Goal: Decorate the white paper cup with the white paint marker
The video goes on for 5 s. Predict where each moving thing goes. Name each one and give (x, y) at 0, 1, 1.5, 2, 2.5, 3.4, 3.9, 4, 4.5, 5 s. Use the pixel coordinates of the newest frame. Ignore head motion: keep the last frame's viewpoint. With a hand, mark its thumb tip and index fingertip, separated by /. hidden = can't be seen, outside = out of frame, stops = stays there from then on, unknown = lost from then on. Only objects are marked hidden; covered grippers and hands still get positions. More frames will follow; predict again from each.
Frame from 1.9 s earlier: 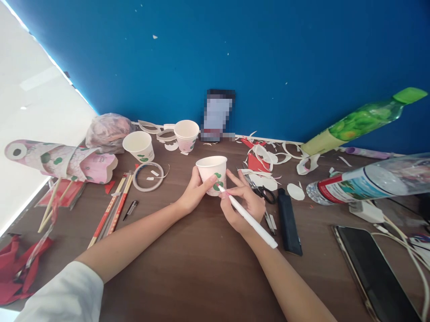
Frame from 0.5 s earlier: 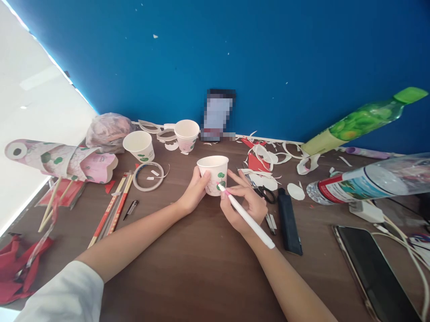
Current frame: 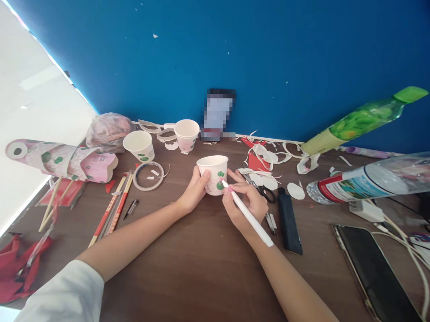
white paint marker: (248, 215) (253, 215) (248, 216) (243, 212) (245, 211) (247, 213) (252, 212) stops
left hand: (210, 168)/(211, 164) (220, 182)/(212, 163) (224, 185)/(213, 167) (226, 190)/(209, 167) (226, 189)/(209, 167) (228, 189)/(211, 170) (227, 187)/(213, 171) (227, 187)/(214, 171) (227, 186)/(217, 169) (225, 186)/(218, 171)
right hand: (225, 188)/(228, 193) (230, 188)/(232, 190) (226, 189)/(228, 192) (222, 188)/(224, 190) (225, 187)/(226, 187) (227, 187)/(229, 191) (229, 186)/(231, 189) stops

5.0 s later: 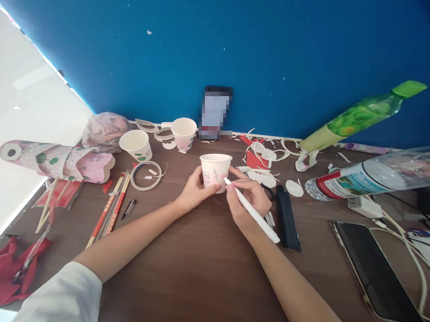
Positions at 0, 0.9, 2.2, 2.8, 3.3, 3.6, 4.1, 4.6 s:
right hand: (227, 185)/(231, 187) (230, 182)/(235, 184) (226, 184)/(229, 185) (239, 183)/(238, 186) (227, 185)/(231, 185) stops

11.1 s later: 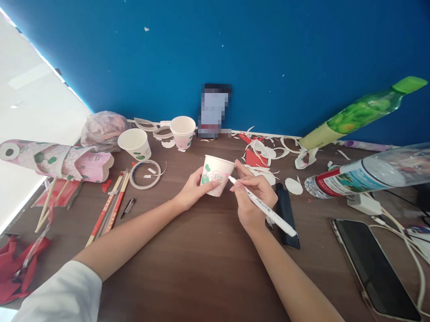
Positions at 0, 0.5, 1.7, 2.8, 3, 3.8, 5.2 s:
white paint marker: (262, 206) (269, 204) (265, 204) (271, 207) (275, 202) (271, 203) (274, 206)

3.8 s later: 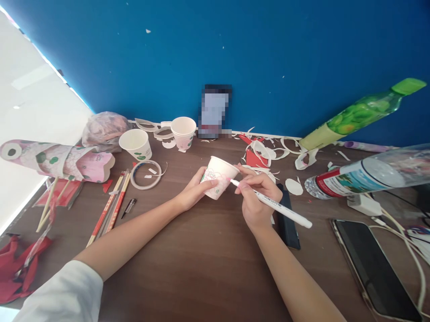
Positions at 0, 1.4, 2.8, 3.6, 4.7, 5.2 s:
left hand: (219, 180)/(217, 170) (217, 178)/(219, 173) (209, 167)/(223, 173) (208, 168)/(221, 173) (213, 167)/(225, 173) (212, 168)/(224, 173)

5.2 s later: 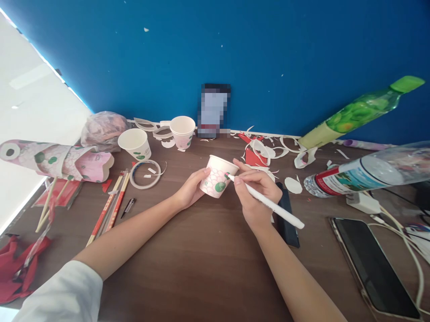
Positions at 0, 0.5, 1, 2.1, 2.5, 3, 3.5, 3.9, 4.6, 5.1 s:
white paper cup with green leaf print: (218, 175) (210, 173) (211, 172) (210, 172) (210, 172) (213, 173) stops
white paint marker: (265, 200) (268, 199) (257, 199) (260, 201) (264, 199) (260, 201) (257, 202) (256, 202) (260, 202) (268, 202)
left hand: (211, 167)/(223, 172) (201, 160)/(220, 169) (205, 163)/(217, 167) (203, 163)/(217, 168) (203, 162)/(219, 168) (206, 164)/(216, 168) (211, 168)/(218, 168) (212, 172)/(214, 167) (212, 171)/(216, 168) (212, 171)/(218, 167)
right hand: (236, 176)/(240, 183) (240, 176)/(244, 181) (228, 179)/(232, 181) (230, 179)/(235, 184) (235, 178)/(239, 184) (230, 178)/(235, 183) (227, 181)/(232, 185) (227, 181)/(231, 186) (231, 178)/(236, 183) (237, 178)/(242, 186)

